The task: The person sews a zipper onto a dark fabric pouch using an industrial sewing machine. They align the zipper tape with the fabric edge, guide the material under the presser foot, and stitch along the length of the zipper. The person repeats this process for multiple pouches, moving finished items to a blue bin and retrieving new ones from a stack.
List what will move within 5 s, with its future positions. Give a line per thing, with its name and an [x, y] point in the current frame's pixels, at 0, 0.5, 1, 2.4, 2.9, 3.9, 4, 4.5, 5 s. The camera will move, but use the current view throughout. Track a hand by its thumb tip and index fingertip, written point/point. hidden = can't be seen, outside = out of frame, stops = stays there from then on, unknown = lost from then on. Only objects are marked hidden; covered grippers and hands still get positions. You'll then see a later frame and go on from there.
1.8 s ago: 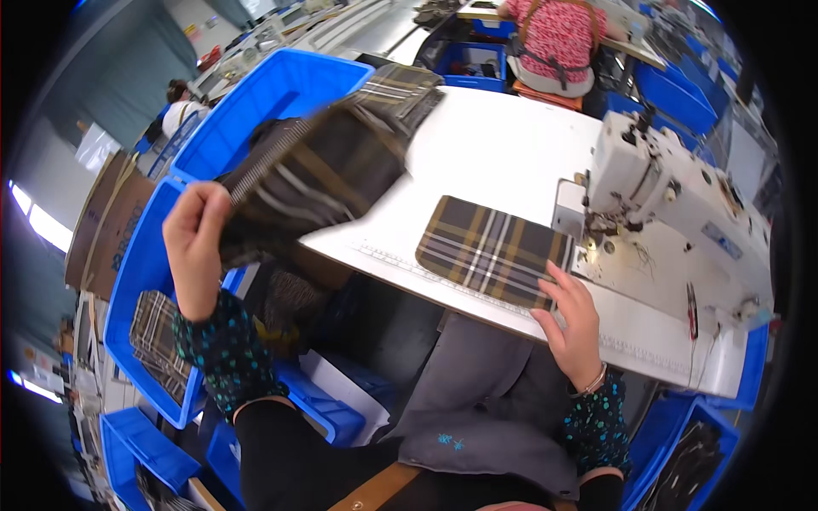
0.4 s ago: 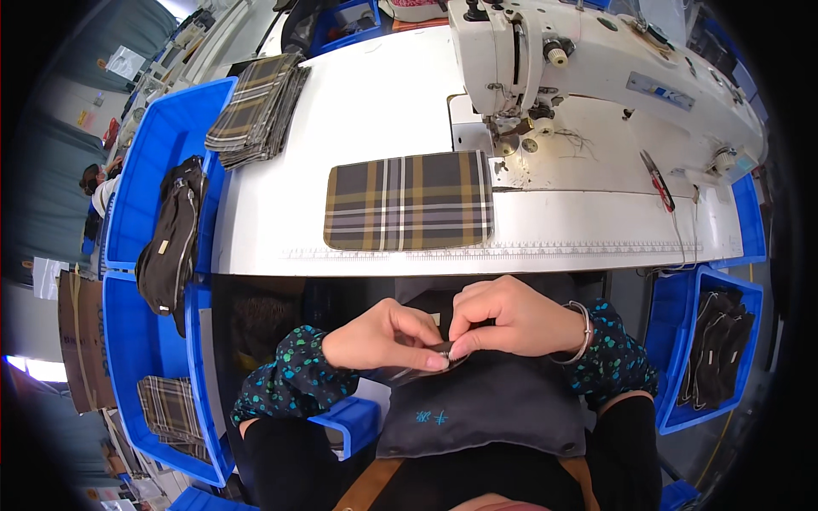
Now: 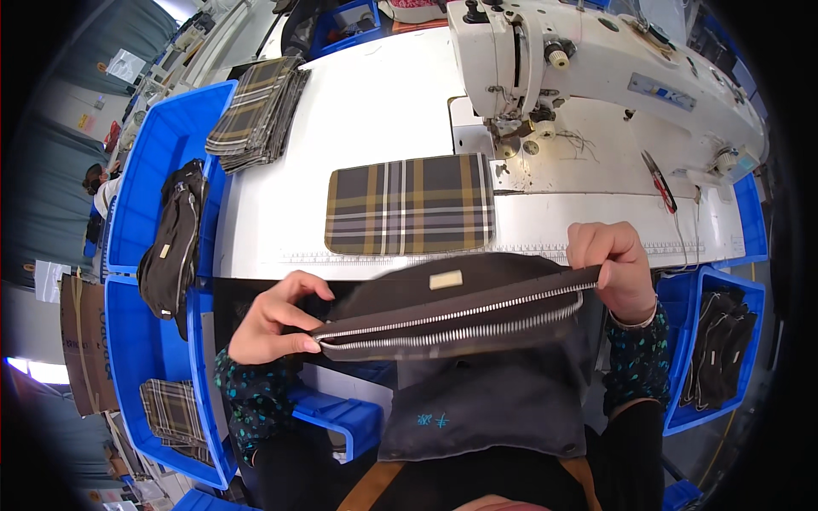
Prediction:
dark zippered pouch piece with label: [447, 304] [395, 199] [411, 210] [419, 205] [432, 214] [429, 200] [429, 195] [433, 187] [422, 163]
plaid fabric panel: [410, 204] [410, 204] [410, 204] [487, 206] [494, 217] [488, 216] [491, 211] [490, 201] hidden
left hand: [316, 357]/[326, 333] [325, 205]/[332, 180] [447, 202]/[419, 179] [463, 158]/[455, 151] [473, 169]/[463, 167] [479, 157]/[474, 145] [480, 150]/[478, 136] [476, 146]/[474, 130] [466, 224]/[487, 184]
right hand: [598, 278]/[590, 275] [489, 224]/[480, 216] [481, 236]/[477, 226] [494, 213]/[485, 195] [501, 227]/[497, 207] [507, 211]/[501, 190] [508, 205]/[503, 184] [506, 200]/[500, 179] [510, 224]/[510, 207]

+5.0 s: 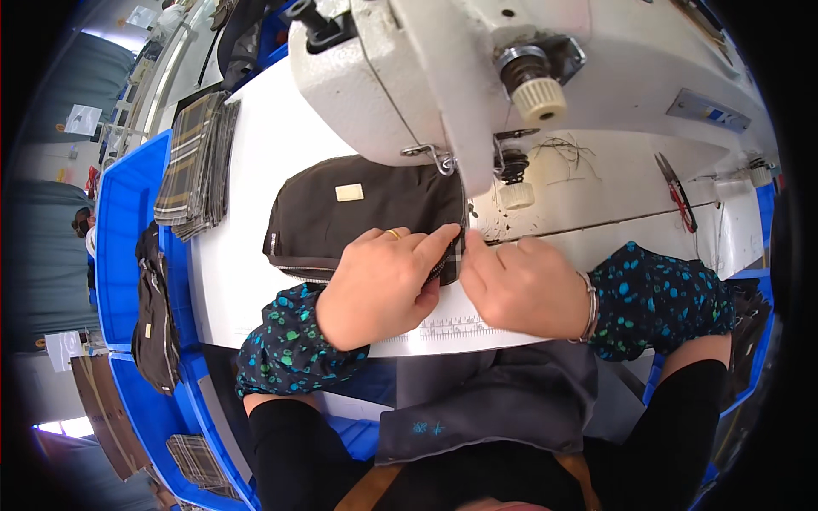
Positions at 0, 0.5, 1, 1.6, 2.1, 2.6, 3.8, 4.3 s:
dark zippered pouch piece with label: [364, 215] [368, 220] [353, 211] [353, 207] [342, 195] [351, 190] [341, 206] [324, 209]
left hand: [430, 280]/[451, 229] [449, 259]/[459, 238] [456, 227]/[460, 206] [458, 227]/[464, 207] [448, 217]/[450, 201] [436, 234]/[458, 200] [434, 220]/[454, 184] [430, 219]/[445, 179]
right hand: [485, 274]/[483, 252] [480, 292]/[479, 269] [480, 265]/[478, 246] [479, 263]/[476, 240] [483, 244]/[476, 223] [478, 259]/[475, 242] [473, 239]/[471, 227] [469, 239]/[472, 231]

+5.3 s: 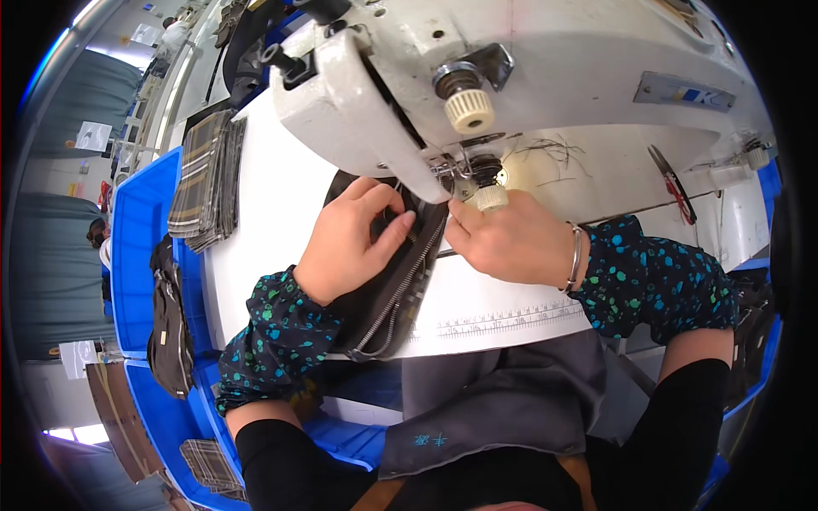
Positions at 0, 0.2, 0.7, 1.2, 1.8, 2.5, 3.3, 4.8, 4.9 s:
dark zippered pouch piece with label: [381, 281] [381, 284] [398, 288] [397, 295] [407, 294] [364, 222] [354, 212] [369, 222] [359, 213]
plaid fabric panel: [412, 291] [429, 244] [430, 205] [437, 283] [465, 311] [453, 318] [436, 317] [431, 204] [429, 203]
left hand: [406, 224]/[393, 212] [420, 225]/[398, 223] [426, 221]/[420, 207] [427, 227]/[440, 202] [436, 215]/[446, 193] [435, 265]/[455, 246] [440, 253]/[456, 232] [447, 297]/[471, 274] [447, 287]/[469, 254]
right hand: [469, 243]/[476, 238] [472, 236]/[473, 228] [468, 255]/[470, 251] [472, 275]/[473, 255] [484, 259]/[486, 246] [496, 330]/[492, 298] [487, 308]/[476, 275] [475, 293]/[482, 287] [472, 282]/[476, 278]

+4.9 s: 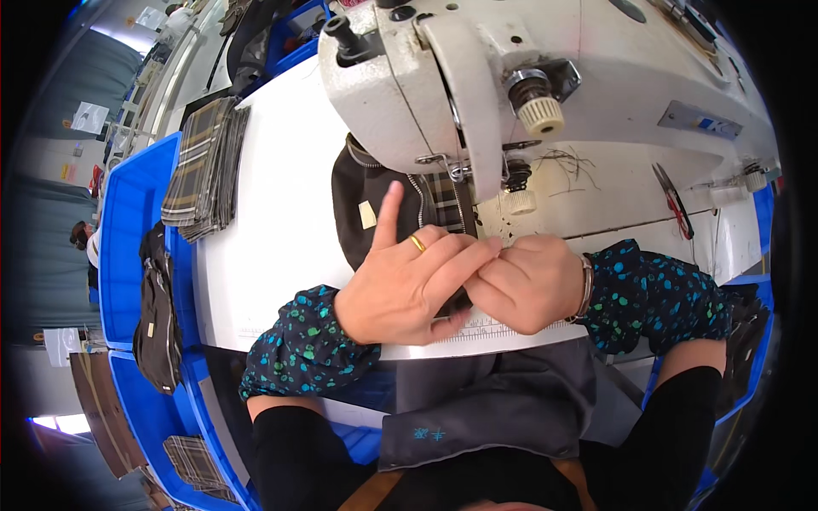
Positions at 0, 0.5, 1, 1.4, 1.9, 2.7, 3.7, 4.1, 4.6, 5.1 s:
dark zippered pouch piece with label: [371, 211] [366, 189] [374, 201] [394, 220] [387, 202] [387, 177] [371, 172] [360, 187] [353, 215] [347, 220]
plaid fabric panel: [442, 204] [437, 283] [438, 222] [452, 232] [454, 217] hidden hidden [332, 127] [340, 162] [337, 160]
left hand: [454, 290]/[479, 258] [440, 237]/[452, 227] [440, 285]/[453, 274] [449, 308]/[461, 294] [454, 279]/[463, 269] [436, 245]/[450, 220] [434, 236]/[459, 208] [451, 224]/[455, 193] [429, 233]/[444, 196] [432, 232]/[449, 200]
right hand: [481, 286]/[485, 282] [490, 260]/[481, 246] [492, 285]/[494, 280] [489, 318]/[493, 305] [489, 300]/[485, 285] [485, 255]/[472, 231] [484, 250]/[470, 223] [483, 227]/[476, 213] [476, 249]/[467, 234] [468, 270]/[456, 247]

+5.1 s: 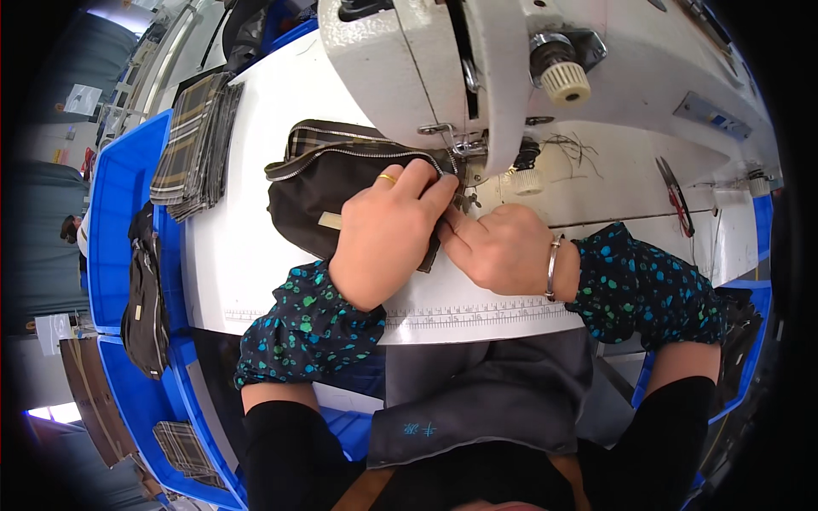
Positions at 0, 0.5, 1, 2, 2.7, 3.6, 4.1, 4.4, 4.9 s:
dark zippered pouch piece with label: [339, 198] [344, 196] [409, 205] [347, 203] [342, 195] [342, 189] [356, 196] [348, 182] [345, 181]
plaid fabric panel: [330, 135] [315, 148] [315, 153] [315, 163] [307, 156] [302, 159] [294, 174] [292, 160] [292, 156]
left hand: [426, 213]/[445, 180] [436, 212]/[455, 185] [390, 196]/[406, 149] [435, 226]/[451, 195] [445, 203]/[451, 174] [431, 213]/[452, 180] [449, 232]/[458, 205] [450, 206]/[458, 177] [434, 213]/[448, 188]
right hand: [463, 254]/[451, 229] [470, 250]/[454, 228] [469, 238]/[469, 219] [477, 267]/[464, 242] [480, 239]/[469, 214] [480, 238]/[472, 213] [481, 269]/[473, 241] [480, 243]/[473, 216] [480, 250]/[471, 219]

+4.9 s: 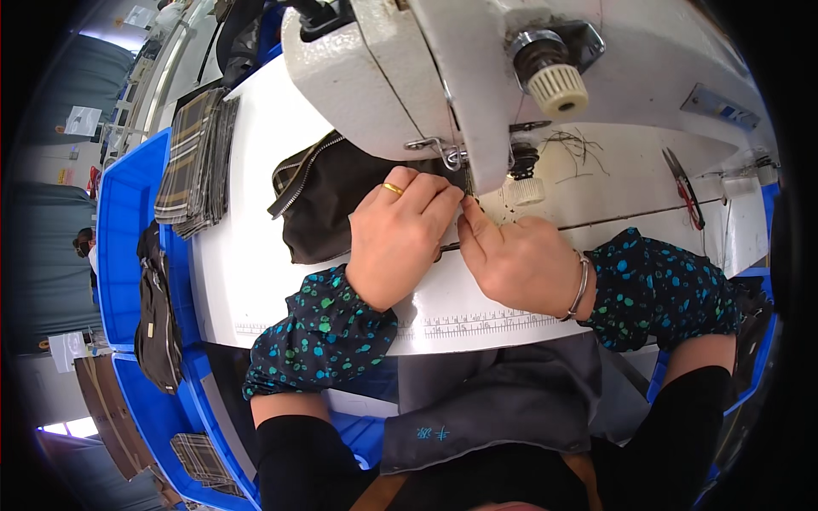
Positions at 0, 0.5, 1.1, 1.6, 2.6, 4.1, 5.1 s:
dark zippered pouch piece with label: [345, 192] [349, 197] [341, 188] [341, 182] [376, 267] [400, 255] [404, 246]
plaid fabric panel: [290, 170] [291, 180] [286, 178] [285, 172] [401, 295] [445, 290] hidden
left hand: [438, 220]/[450, 193] [445, 226]/[456, 201] [444, 207]/[453, 179] [438, 204]/[455, 170] [444, 212]/[448, 189] [400, 195]/[373, 160] [461, 309]/[473, 270]
right hand: [487, 254]/[476, 223] [485, 269]/[474, 235] [485, 270]/[473, 236] [485, 268]/[475, 236] [467, 274]/[470, 266] [483, 269]/[481, 240] [490, 337]/[495, 313]

